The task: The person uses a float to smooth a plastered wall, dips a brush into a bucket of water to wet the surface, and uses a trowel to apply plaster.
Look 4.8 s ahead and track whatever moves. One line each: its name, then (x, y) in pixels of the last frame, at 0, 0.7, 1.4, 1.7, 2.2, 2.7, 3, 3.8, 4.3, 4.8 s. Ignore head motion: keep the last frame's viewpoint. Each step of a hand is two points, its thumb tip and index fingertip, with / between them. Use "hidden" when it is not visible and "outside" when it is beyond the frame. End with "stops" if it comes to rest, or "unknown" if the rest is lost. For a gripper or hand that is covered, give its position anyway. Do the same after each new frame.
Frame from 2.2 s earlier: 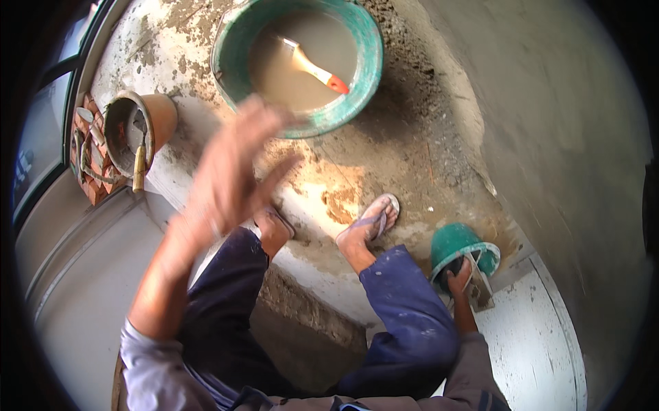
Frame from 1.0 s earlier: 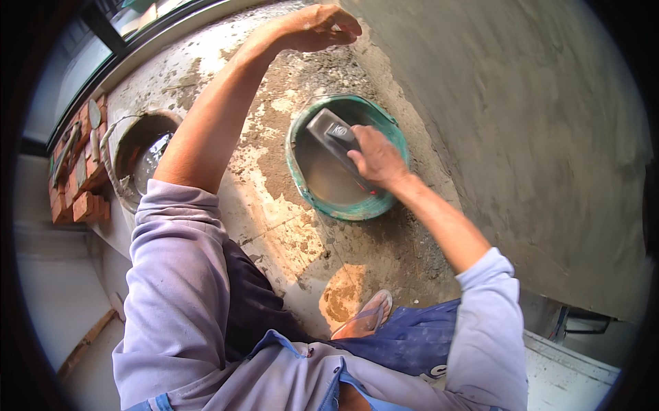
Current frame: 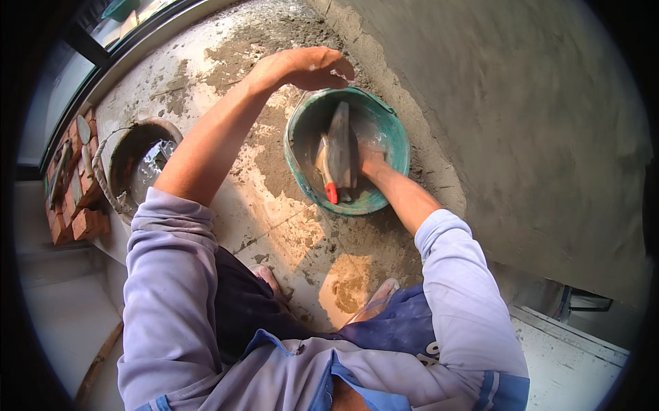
black plastering float: (342, 149) (348, 147) hidden hidden hidden hidden hidden (636, 142) hidden hidden
left hand: (345, 83)/(352, 75) outside outside outside (463, 1)/outside outside outside outside outside outside
right hand: (351, 155)/(353, 146) (349, 134)/(347, 116) unknown

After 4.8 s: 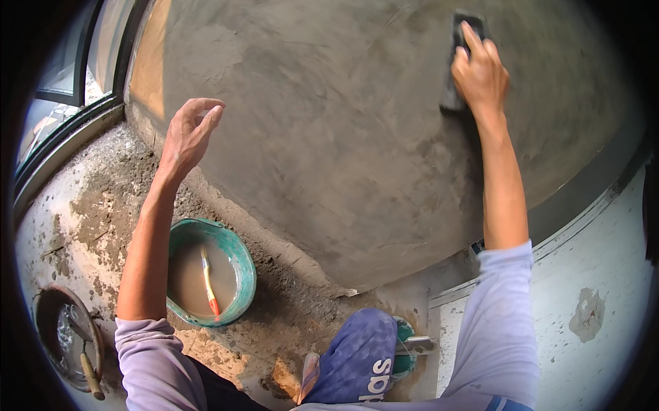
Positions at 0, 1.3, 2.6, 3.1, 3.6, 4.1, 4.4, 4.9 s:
black plastering float: (464, 64) (337, 116) (493, 21) outside (489, 76) (486, 91) (483, 101) (375, 179)
left hand: (221, 109)/(221, 108) (340, 115)/(319, 83) (494, 19)/(507, 7) outside (490, 81)/(503, 69) (486, 95)/(502, 82) (491, 95)/(497, 83) (375, 173)/(389, 149)
right hand: (459, 54)/(459, 28) (343, 266)/(336, 241) (322, 294)/(309, 286) (302, 297)/(288, 289) (314, 294)/(302, 284) (320, 299)/(311, 292) (316, 301)/(303, 293) (316, 305)/(304, 299)

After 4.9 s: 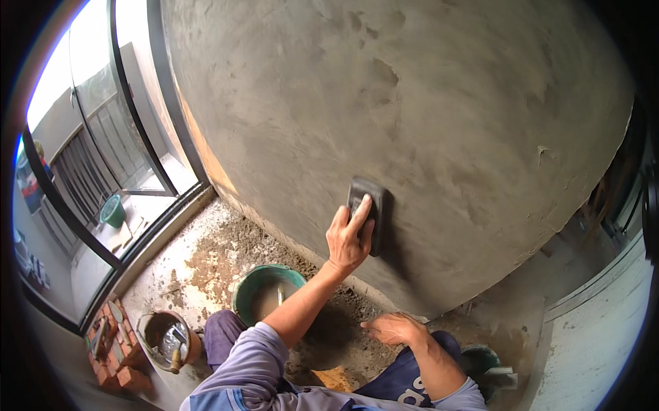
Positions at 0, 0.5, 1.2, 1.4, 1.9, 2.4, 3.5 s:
black plastering float: (366, 216) (389, 180) (384, 103) (304, 44) (325, 55) (333, 155) (295, 114)
left hand: (370, 209)/(369, 181) (394, 163)/(396, 129) (375, 87)/(374, 60) outside (311, 22)/outside (331, 144)/(321, 117) (297, 108)/(283, 83)
right hand: (371, 334)/(365, 327) (373, 334)/(367, 327) (374, 331)/(369, 322) (369, 334)/(364, 325) (371, 334)/(365, 324) (372, 338)/(366, 330) (336, 334)/(326, 329)

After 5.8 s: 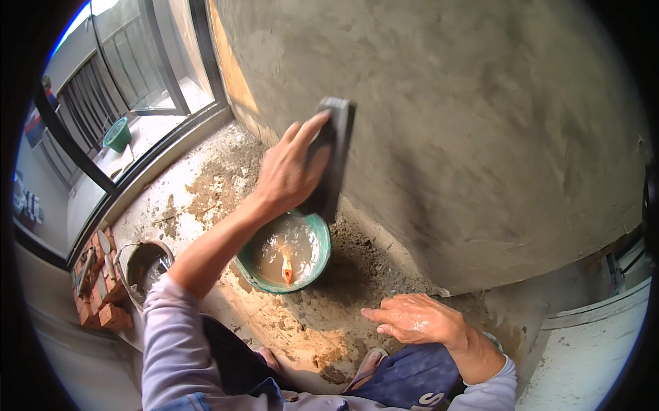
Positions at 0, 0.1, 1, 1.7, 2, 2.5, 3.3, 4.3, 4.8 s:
black plastering float: (327, 159) (354, 131) (445, 144) (477, 152) (492, 179) (483, 174) (386, 37) outside (350, 24)
left hand: (332, 144)/(332, 107) (348, 120)/(344, 80) (440, 135)/(439, 93) (430, 137)/(443, 119) (255, 76)/(280, 64) (206, 72)/(218, 65) (230, 92)/(238, 91) (239, 105)/(245, 102) (212, 97)/(219, 91)
right hand: (383, 330)/(369, 313) (381, 328)/(367, 310) (403, 327)/(390, 313) (486, 185)/(461, 148) (497, 182)/(467, 148) (491, 188)/(461, 153) (396, 49)/(358, 33) outside (359, 33)/(334, 26)

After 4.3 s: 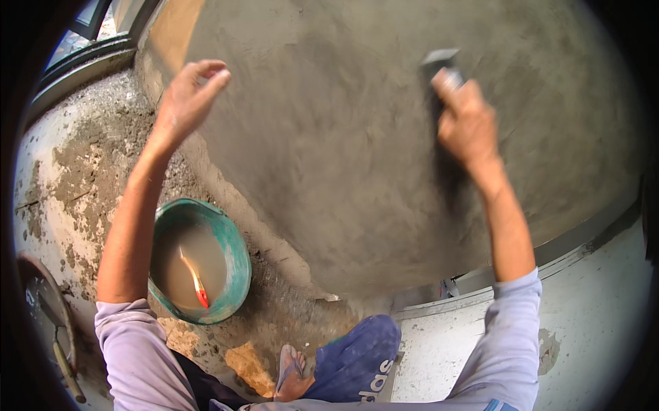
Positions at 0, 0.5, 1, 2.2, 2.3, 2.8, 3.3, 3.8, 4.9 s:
black plastering float: (450, 103) (391, 77) (240, 258) (428, 100) (404, 133) (441, 83) (392, 127) (400, 98) (231, 261)
left hand: (222, 72)/(216, 66) (206, 40)/(201, 34) outside (232, 40)/(226, 40) (236, 43)/(229, 40) (251, 58)/(244, 57) (248, 57)/(239, 55) (230, 47)/(224, 48) (222, 37)/(216, 36)
right hand: (452, 108)/(436, 78) (391, 90)/(375, 65) (234, 256)/(230, 246) (428, 109)/(414, 82) (422, 121)/(406, 96) (439, 91)/(431, 65) (406, 116)/(394, 90) (398, 96)/(384, 71) (228, 271)/(225, 268)

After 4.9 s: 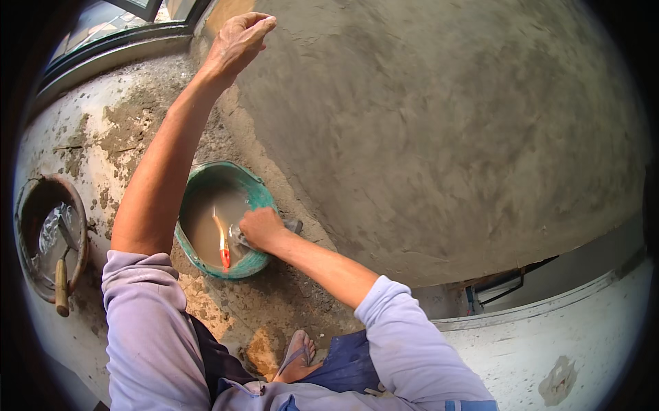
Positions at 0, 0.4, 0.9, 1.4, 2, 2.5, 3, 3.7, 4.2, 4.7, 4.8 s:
black plastering float: (263, 232) (400, 109) (463, 64) (433, 109) (415, 81) (395, 114) (417, 55) (409, 95) (410, 83) (430, 100) (461, 60)
left hand: (278, 20)/(272, 22) (249, 12)/(249, 16) (261, 28)/(259, 31) (270, 31)/(267, 35) (278, 32)/(275, 34) (257, 31)/(257, 35) (275, 30)/(270, 32) (279, 31)/(276, 32) (265, 36)/(264, 39) (251, 33)/(252, 36) (249, 33)/(248, 36)
right hand: (257, 240)/(256, 237) (402, 120)/(383, 94) (456, 71)/(447, 46) (437, 102)/(422, 79) (413, 86)/(401, 62) (399, 106)/(382, 84) (413, 62)/(402, 39) (411, 95)/(397, 70) (413, 81)/(398, 55) (429, 96)/(414, 71) (455, 63)/(445, 37)

